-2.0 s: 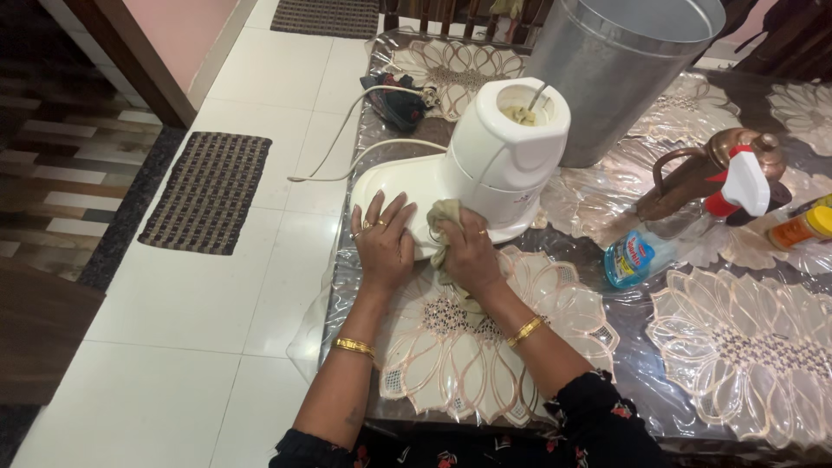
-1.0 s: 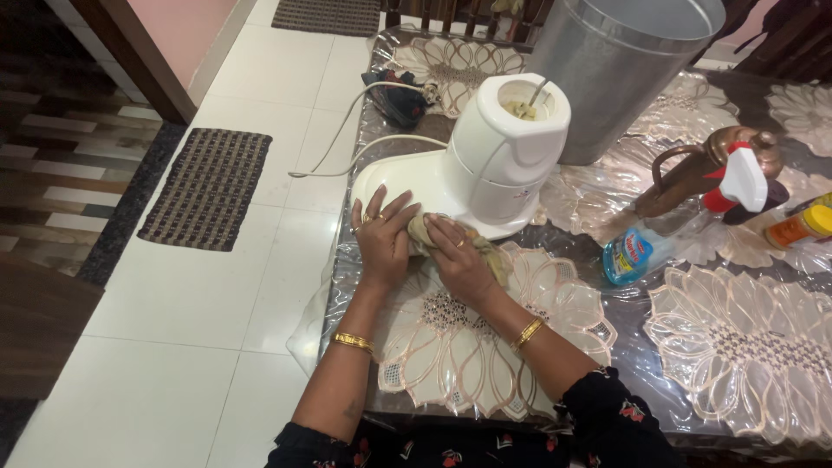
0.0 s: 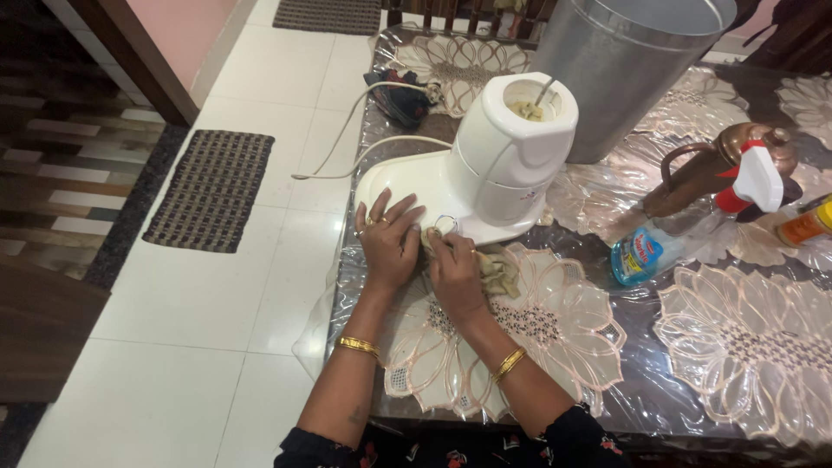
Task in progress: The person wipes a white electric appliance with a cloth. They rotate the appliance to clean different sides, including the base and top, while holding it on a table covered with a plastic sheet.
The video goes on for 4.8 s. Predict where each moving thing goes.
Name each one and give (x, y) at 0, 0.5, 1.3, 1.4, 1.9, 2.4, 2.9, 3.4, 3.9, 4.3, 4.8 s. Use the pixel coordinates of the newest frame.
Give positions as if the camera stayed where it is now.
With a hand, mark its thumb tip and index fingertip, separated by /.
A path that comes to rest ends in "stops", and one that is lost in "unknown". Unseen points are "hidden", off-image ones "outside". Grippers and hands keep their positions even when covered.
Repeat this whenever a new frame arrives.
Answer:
olive green cloth: (490, 270) (471, 262) (456, 257) (491, 270) (459, 271) (489, 258) (488, 269) (497, 274) (496, 274) (455, 266) (456, 259)
left hand: (416, 226)/(424, 212) (416, 229)/(424, 213) (417, 230)/(424, 214) (417, 229)/(424, 213) (418, 230)/(425, 215) (415, 227)/(425, 212) (439, 235)/(428, 214) (439, 229)/(430, 215) (426, 229)/(431, 214) (420, 228)/(428, 215) (378, 219)/(382, 192)
right hand: (437, 257)/(433, 233) (460, 259)/(458, 238) (454, 249)/(459, 232) (434, 252)/(436, 237) (461, 269)/(459, 262) (439, 216)/(437, 205) (461, 243)/(464, 222) (456, 246)/(458, 231) (449, 270)/(444, 259) (436, 225)/(437, 215) (457, 222)/(458, 210)

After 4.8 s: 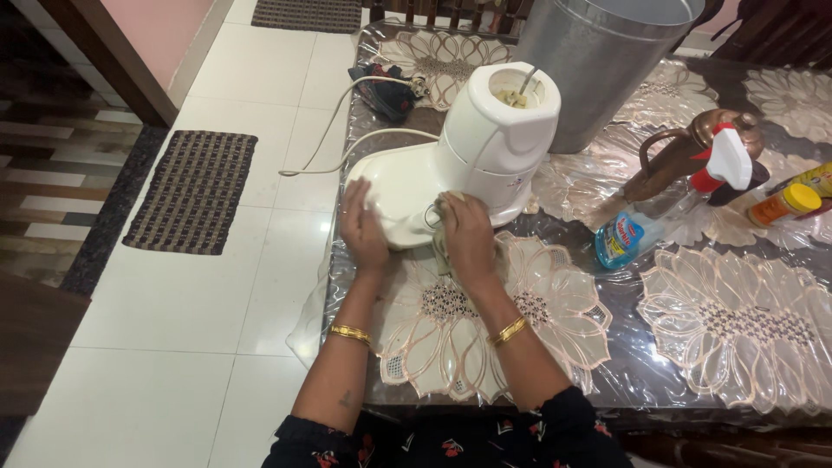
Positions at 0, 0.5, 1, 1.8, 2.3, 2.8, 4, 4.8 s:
white mixer grinder base: (465, 165) (463, 165) (464, 164) (461, 163) (459, 162) (465, 164) (466, 169) (459, 139)
olive green cloth: (443, 243) (486, 261) (467, 259) (403, 215) (409, 225) (447, 255) (480, 262) (479, 242)
left hand: (366, 206)/(369, 180) (338, 202)/(355, 181) (328, 204)/(347, 179) (317, 202)/(320, 181) (286, 202)/(280, 178) (369, 191)/(342, 176) (382, 203)/(361, 182) (364, 196)/(343, 165)
right hand: (444, 207)/(444, 196) (440, 242)/(452, 221) (408, 246)/(408, 233) (344, 172)/(348, 170) (333, 218)/(338, 217) (408, 266)/(400, 260) (528, 197)/(534, 186) (508, 163)/(532, 146)

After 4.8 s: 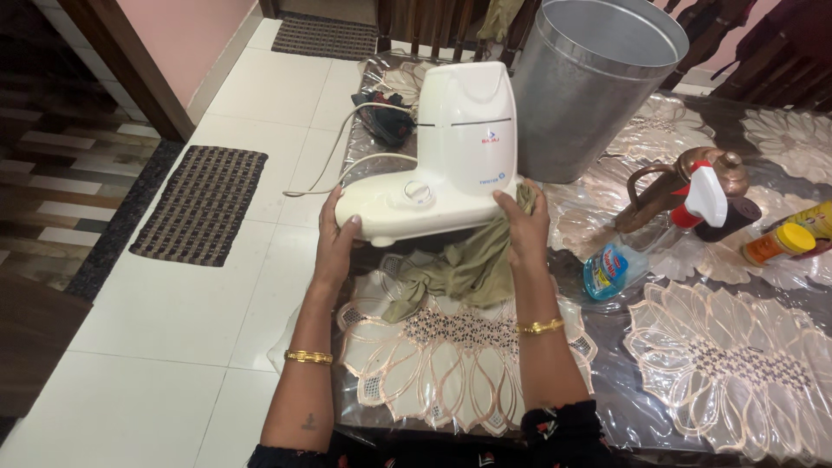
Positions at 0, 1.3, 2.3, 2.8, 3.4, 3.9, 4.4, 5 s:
white mixer grinder base: (450, 169) (429, 141) (419, 136) (414, 133) (423, 125) (418, 130) stops
olive green cloth: (468, 269) (470, 224) (464, 190) (459, 189) (391, 206) (407, 183) (395, 195) (429, 195)
left hand: (355, 220)/(338, 189) (380, 198)/(356, 151) (377, 183)/(346, 135) (378, 180)/(347, 132) (369, 170)/(346, 134) (376, 180)/(348, 134) stops
right hand: (498, 194)/(523, 178) (486, 129)/(506, 126) (477, 105)/(492, 103) (471, 97)/(479, 88) (338, 174)/(330, 160) (402, 112)/(406, 103) (389, 126)/(396, 105) (462, 143)/(464, 124)

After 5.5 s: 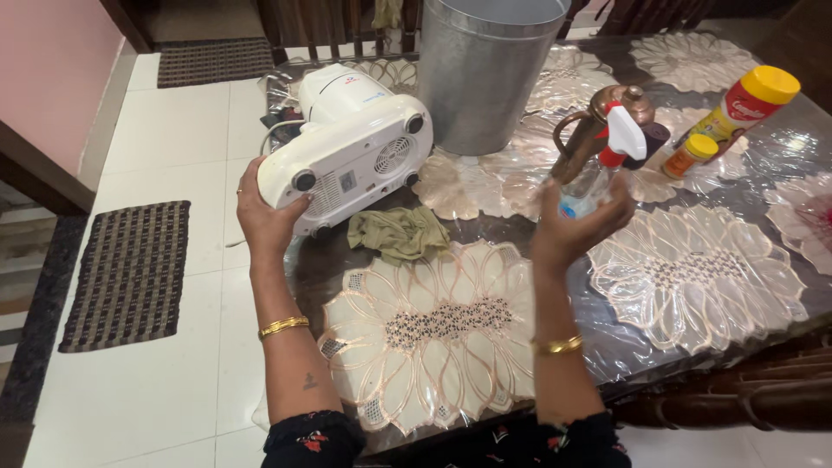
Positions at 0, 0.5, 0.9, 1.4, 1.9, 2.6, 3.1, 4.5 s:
olive green cloth: (398, 233) (398, 233) (398, 233) (398, 233) (398, 233) (398, 233) (398, 233) (411, 208)
spray bottle of blue cleaner: (589, 190) (483, 224) (410, 228) (409, 218) (411, 217) (423, 209) (388, 224) (519, 170)
right hand: (553, 188)/(614, 179) (461, 201)/(465, 176) (364, 191)/(364, 177) (355, 180)/(367, 169) (354, 182)/(367, 171) (380, 161)/(391, 158) (338, 187)/(351, 166) (461, 184)/(462, 185)

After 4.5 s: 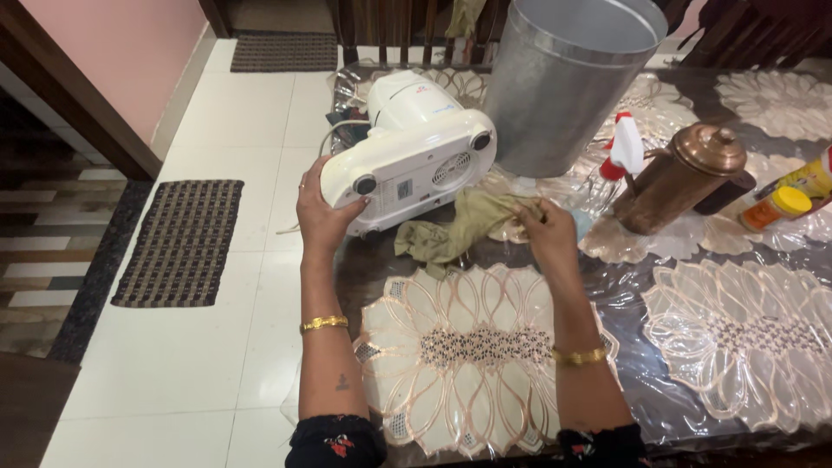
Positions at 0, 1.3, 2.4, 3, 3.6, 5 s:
olive green cloth: (462, 226) (465, 140) (417, 184) (388, 187) (373, 182) (356, 224)
left hand: (368, 203)/(330, 158) (364, 201)/(331, 156) (365, 202)/(336, 155) (366, 203)/(336, 157) (366, 203)/(329, 161) (375, 210)/(366, 193)
right hand: (517, 209)/(516, 210) (436, 136)/(453, 122) (426, 148)/(414, 139) (385, 168)/(375, 160) (361, 171)/(352, 165) (352, 214)/(343, 196)

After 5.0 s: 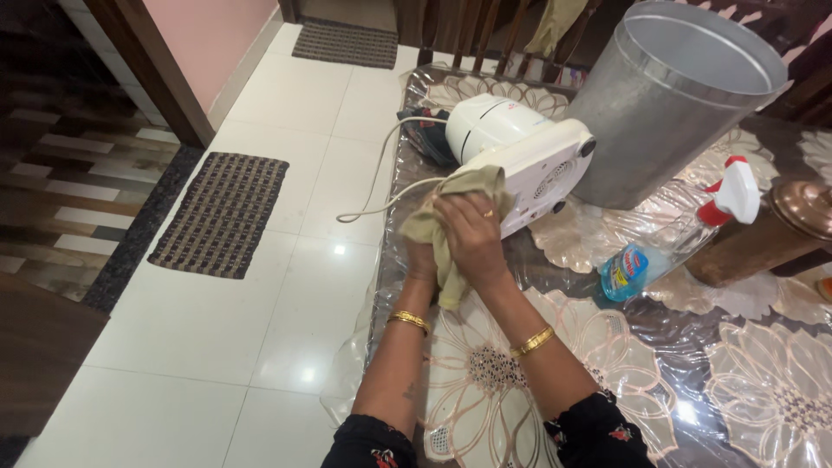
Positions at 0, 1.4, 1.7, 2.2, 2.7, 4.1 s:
white mixer grinder base: (510, 159) (525, 181) (521, 178) (518, 171) (527, 177) (530, 177)
olive green cloth: (451, 227) (564, 279) (530, 283) (534, 273) (531, 315) (557, 283)
left hand: (449, 214)/(443, 195) (535, 276)/(488, 224) (514, 264)/(485, 224) (525, 274)/(483, 224) (515, 288)/(493, 225) (505, 263)/(493, 218)
right hand: (439, 215)/(437, 196) (573, 243)/(590, 227) (515, 248)/(519, 232) (521, 226)/(519, 218) (522, 297)/(511, 286) (562, 230)/(559, 209)

